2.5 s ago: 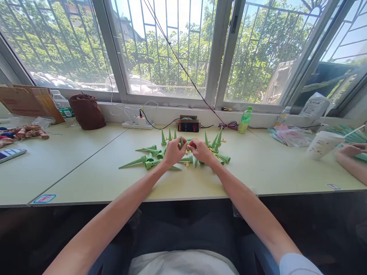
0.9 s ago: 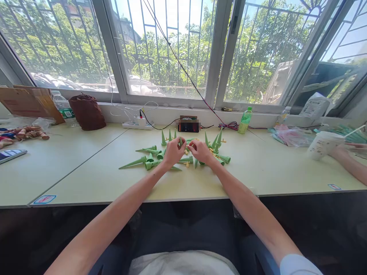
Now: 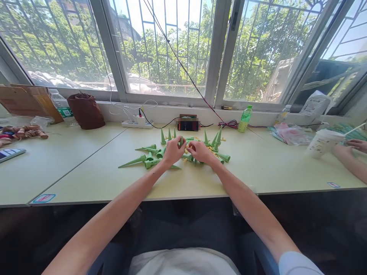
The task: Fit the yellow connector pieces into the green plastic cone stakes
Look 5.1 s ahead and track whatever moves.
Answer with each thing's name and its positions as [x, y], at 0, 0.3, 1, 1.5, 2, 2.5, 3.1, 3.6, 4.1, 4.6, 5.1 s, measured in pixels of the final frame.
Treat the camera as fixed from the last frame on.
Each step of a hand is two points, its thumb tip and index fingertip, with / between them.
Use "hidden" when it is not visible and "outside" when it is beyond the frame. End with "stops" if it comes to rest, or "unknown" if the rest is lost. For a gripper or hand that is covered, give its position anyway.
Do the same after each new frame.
green plastic cone stake: [181, 142] [182, 143] [182, 141] [187, 140] [191, 138] [199, 135] [199, 139] stops
right hand: [188, 149]/[190, 151] [188, 148]/[191, 151] [188, 144]/[190, 147] [185, 148]/[188, 149] [189, 141]/[193, 145] [198, 138]/[199, 140] [198, 143]/[198, 145] [197, 144]/[198, 145] [199, 136]/[200, 133] [190, 148]/[189, 148] [189, 152]/[188, 152]

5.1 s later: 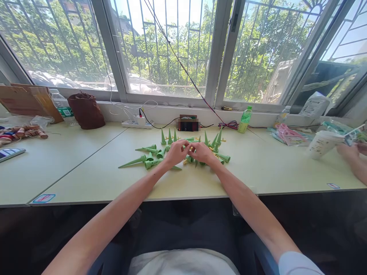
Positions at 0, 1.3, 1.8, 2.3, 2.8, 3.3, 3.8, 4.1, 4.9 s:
left hand: [190, 145]/[190, 149] [190, 149]/[191, 153] [191, 149]/[191, 153] [190, 148]/[191, 152] [190, 146]/[189, 149] [190, 146]/[189, 150] [189, 145]/[189, 149] [189, 145]/[189, 149] [191, 149]/[185, 156]

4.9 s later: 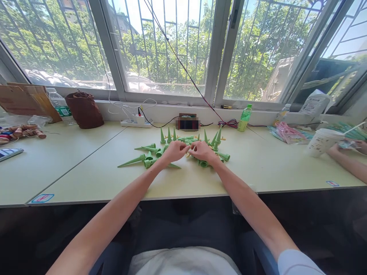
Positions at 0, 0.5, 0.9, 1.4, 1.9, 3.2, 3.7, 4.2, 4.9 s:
green plastic cone stake: [173, 166] [173, 166] [169, 166] [179, 128] [182, 139] [182, 142] [181, 143] stops
small yellow connector: hidden hidden hidden hidden hidden [199, 147] [199, 147] [201, 134] [191, 142]
left hand: [191, 147]/[185, 155] [181, 164]/[175, 166] [175, 164]/[170, 168] [183, 136]/[182, 124] [184, 145]/[184, 133] [187, 147]/[187, 136] [187, 146]/[185, 136] [188, 146]/[184, 138] [191, 147]/[187, 140]
right hand: [189, 151]/[192, 152] [189, 152]/[190, 152] [186, 152]/[188, 153] [195, 142]/[192, 143] [192, 145]/[187, 143] [201, 152]/[200, 147] [200, 150]/[198, 146] [200, 133]/[199, 131] [192, 138]/[191, 134]

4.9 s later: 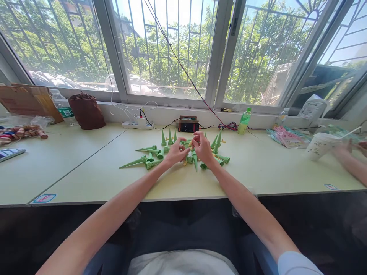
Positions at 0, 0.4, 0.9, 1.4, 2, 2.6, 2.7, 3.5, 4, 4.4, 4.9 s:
right hand: [193, 140]/[192, 136] [193, 140]/[192, 137] [193, 141]/[191, 139] [191, 143]/[191, 143] [190, 143]/[191, 144] stops

